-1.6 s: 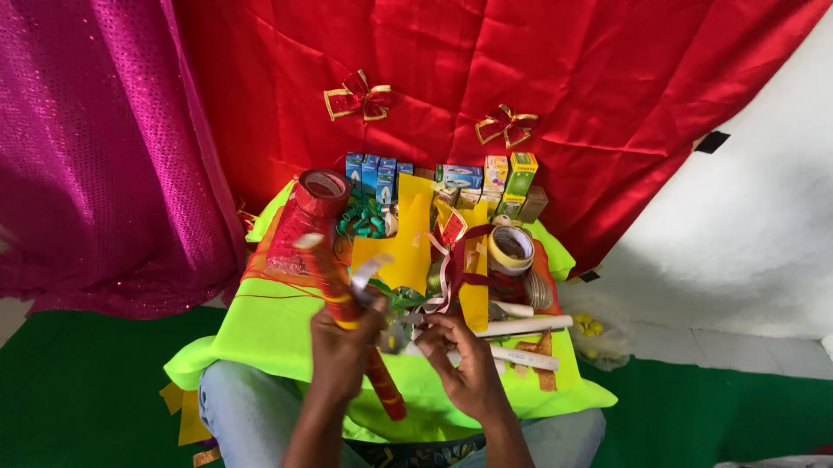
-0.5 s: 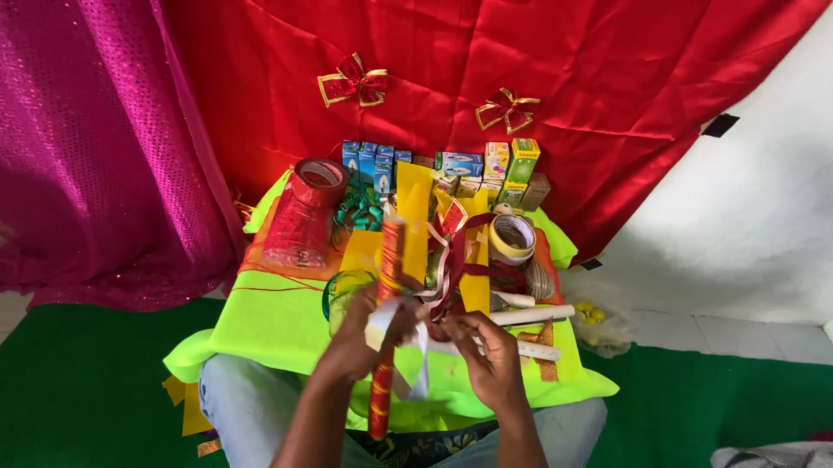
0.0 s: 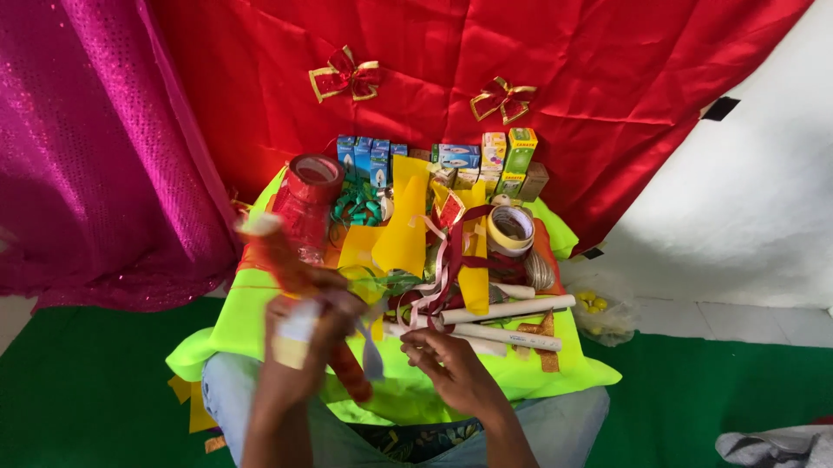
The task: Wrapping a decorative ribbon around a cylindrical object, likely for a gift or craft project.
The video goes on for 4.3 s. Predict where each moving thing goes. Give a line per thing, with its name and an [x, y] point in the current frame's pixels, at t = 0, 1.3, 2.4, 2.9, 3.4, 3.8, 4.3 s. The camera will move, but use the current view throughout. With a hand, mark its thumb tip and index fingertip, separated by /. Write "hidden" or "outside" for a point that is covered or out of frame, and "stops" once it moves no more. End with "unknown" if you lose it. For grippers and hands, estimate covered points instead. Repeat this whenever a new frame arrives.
red and gold wrapped tube: [312, 309] [133, 284] [251, 264] [296, 278] [296, 281] [295, 282] [319, 272]
silver-white ribbon: [319, 322] [158, 262] [270, 257] [320, 276] [324, 268] [313, 309] [367, 258]
sheer green ribbon: [380, 283] [348, 272] [349, 263] [337, 268] [341, 269] [330, 272] [348, 268]
left hand: [348, 310]/[352, 302] [85, 237]/[90, 254] [283, 233]/[282, 239] [321, 251]/[318, 244] [320, 261]/[315, 235] [321, 257]/[315, 242] [347, 246]/[337, 226]
right hand: [414, 356]/[405, 341] [391, 286]/[374, 263] [406, 285]/[395, 274] [375, 271]/[363, 260] [374, 261]/[363, 250] [369, 263]/[354, 251] [390, 247]/[381, 236]

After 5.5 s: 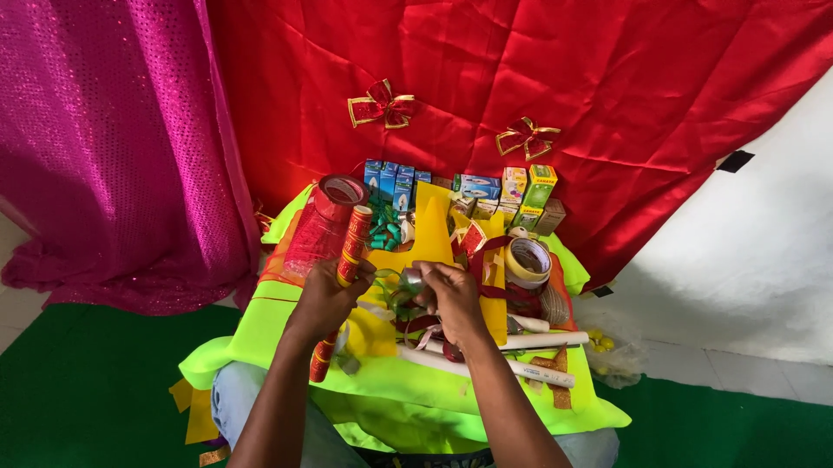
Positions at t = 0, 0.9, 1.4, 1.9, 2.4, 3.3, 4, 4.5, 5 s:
red and gold wrapped tube: [338, 294] [372, 276] [378, 277] [381, 282] [380, 284] [377, 281] [371, 278] [375, 276] [386, 272]
silver-white ribbon: [409, 277] [363, 336] [432, 251] [424, 261] [433, 255] [441, 257] [434, 256] [427, 253] [421, 256]
sheer green ribbon: [396, 294] [414, 279] [424, 279] [419, 288] stops
left hand: [370, 279]/[371, 273] [407, 274]/[395, 252] [408, 279]/[395, 261] [412, 273]/[402, 260] [412, 274]/[400, 247] [405, 275]/[394, 268] [404, 278]/[390, 248] [414, 266]/[403, 251] [413, 263]/[410, 252]
right hand: [425, 269]/[414, 266] [428, 252]/[425, 244] [453, 237]/[450, 227] [437, 252]/[433, 244] [450, 245]/[445, 237] [468, 247]/[462, 236] [463, 251]/[459, 241] [451, 251]/[447, 242] [440, 264]/[438, 252]

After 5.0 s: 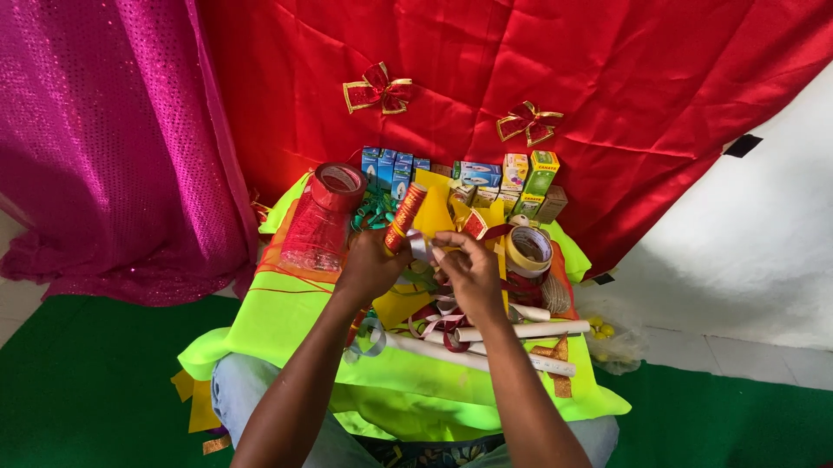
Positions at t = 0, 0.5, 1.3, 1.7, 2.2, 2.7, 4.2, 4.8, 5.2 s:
red and gold wrapped tube: [383, 263] [375, 267] [365, 265] [342, 254] [335, 252] [336, 257] [368, 252] [269, 210] [197, 207]
silver-white ribbon: [418, 246] [413, 239] [398, 235] [374, 228] [374, 225] [370, 226] [309, 330] stops
sheer green ribbon: [419, 278] [408, 272] [398, 276] [391, 278] [388, 278] [385, 276] [403, 253] [338, 209] [278, 192]
left hand: [410, 253]/[407, 242] [402, 249]/[396, 240] [391, 247]/[388, 244] [365, 234]/[363, 232] [359, 229]/[357, 230] [358, 233]/[357, 233] [405, 235]/[405, 238] [313, 184]/[313, 183] [209, 161]/[211, 169]
right hand: [438, 254]/[436, 241] [413, 273]/[413, 255] [413, 282]/[410, 278] [373, 332]/[383, 326] [391, 314]/[390, 303] [391, 298]/[385, 292] [423, 253]/[416, 227] [401, 296]/[399, 276] [411, 294]/[415, 261]

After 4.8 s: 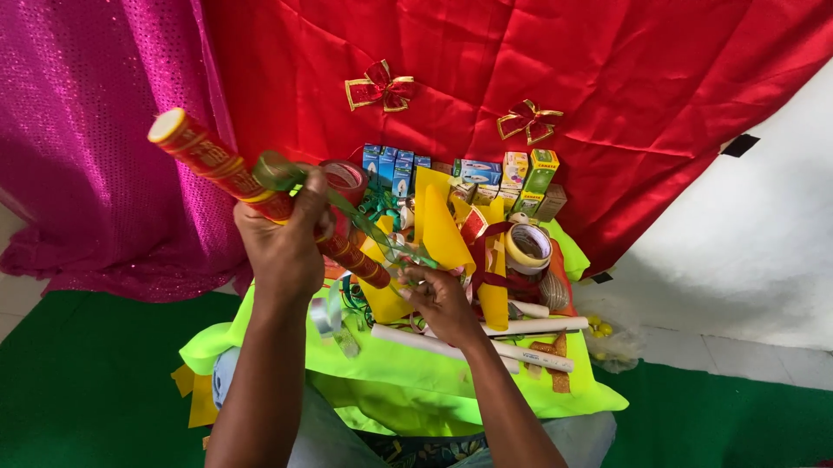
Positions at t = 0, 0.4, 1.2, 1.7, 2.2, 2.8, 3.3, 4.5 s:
red and gold wrapped tube: [276, 205] [206, 201] [200, 216] [178, 221] [177, 225] [180, 241] [330, 241] [362, 263]
sheer green ribbon: [341, 205] [282, 188] [274, 211] [267, 212] [266, 217] [276, 235] [411, 215] [469, 254]
left hand: [319, 180]/[319, 179] [218, 157]/[220, 165] [221, 181]/[224, 184] [195, 180]/[206, 191] [192, 191]/[196, 192] [198, 206]/[209, 206] [354, 207]/[343, 207] [383, 229]/[371, 215]
right hand: [403, 292]/[400, 273] [412, 290]/[416, 258] [411, 284]/[408, 269] [413, 292]/[411, 280] [407, 299]/[405, 282] [392, 283]/[406, 253] [459, 192]/[451, 191] [513, 247]/[517, 225]

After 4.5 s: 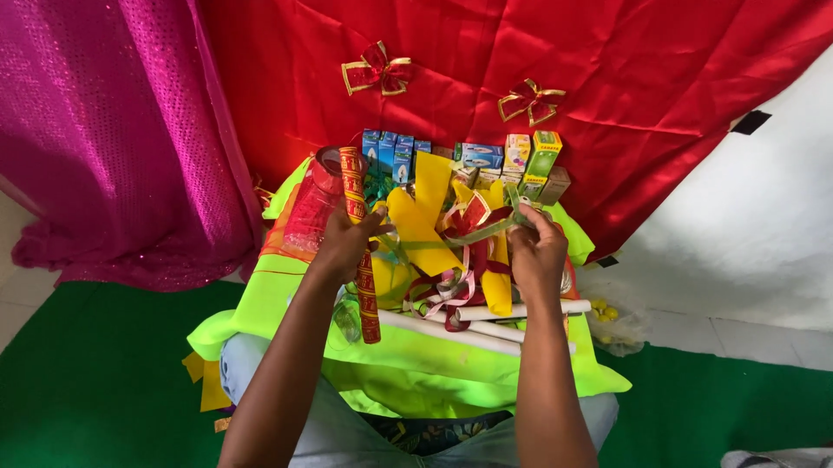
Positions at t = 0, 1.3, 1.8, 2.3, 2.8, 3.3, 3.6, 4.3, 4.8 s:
red and gold wrapped tube: [361, 247] [320, 290] [399, 288] [436, 330] [426, 327] [428, 336] [429, 340] stops
sheer green ribbon: [469, 237] [387, 257] [469, 239] [481, 256] [484, 271] [482, 276] [481, 282] [479, 282] [487, 278]
left hand: [381, 212]/[369, 198] [331, 244]/[340, 234] [387, 232]/[418, 240] [450, 287]/[459, 294] [460, 302]/[465, 290] [463, 309]/[468, 305] [461, 310]/[468, 305] [463, 313]/[469, 311] [470, 322]/[474, 312]
right hand: [513, 229]/[517, 207] [379, 331]/[372, 321] [474, 242]/[479, 227] [490, 275]/[488, 268] [493, 283]/[493, 277] [490, 285]/[491, 281] [492, 287]/[496, 284] [490, 292]/[493, 280] [497, 290]/[498, 288]

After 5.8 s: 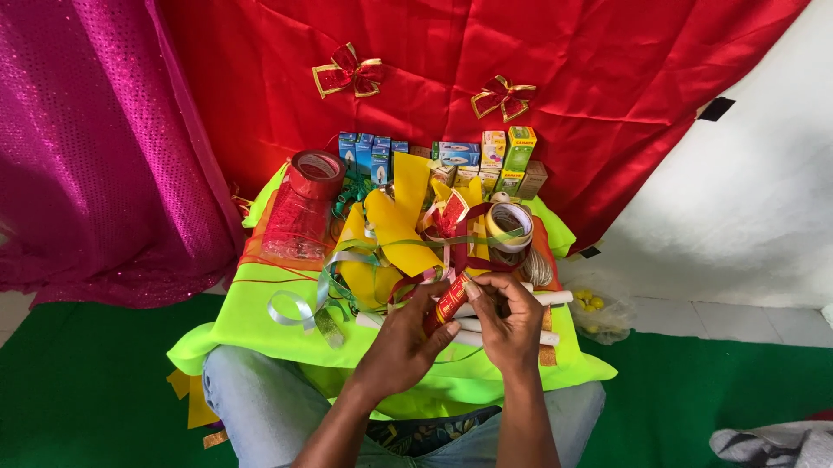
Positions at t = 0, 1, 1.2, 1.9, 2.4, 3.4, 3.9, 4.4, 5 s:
red and gold wrapped tube: [414, 341] [399, 344] [393, 357] [399, 368] [396, 361] [386, 378] [390, 380] [414, 381] [395, 385]
sheer green ribbon: [465, 278] [448, 283] [446, 284] [445, 295] [439, 298] [431, 316] [427, 314] [441, 320] [423, 300]
left hand: [455, 328]/[444, 290] [431, 321]/[437, 275] [428, 322]/[435, 277] [436, 336]/[439, 290] [428, 327]/[435, 293] [405, 334]/[426, 322] [403, 325]/[428, 312] [422, 330]/[440, 327] [390, 313]/[410, 305]
right hand: [472, 289]/[472, 283] [461, 295]/[461, 284] [461, 294]/[462, 293] [453, 303]/[458, 302] [449, 307]/[452, 304] [441, 322]/[434, 310] [438, 319]/[434, 312] [438, 323]/[432, 307] [448, 309]/[442, 301]

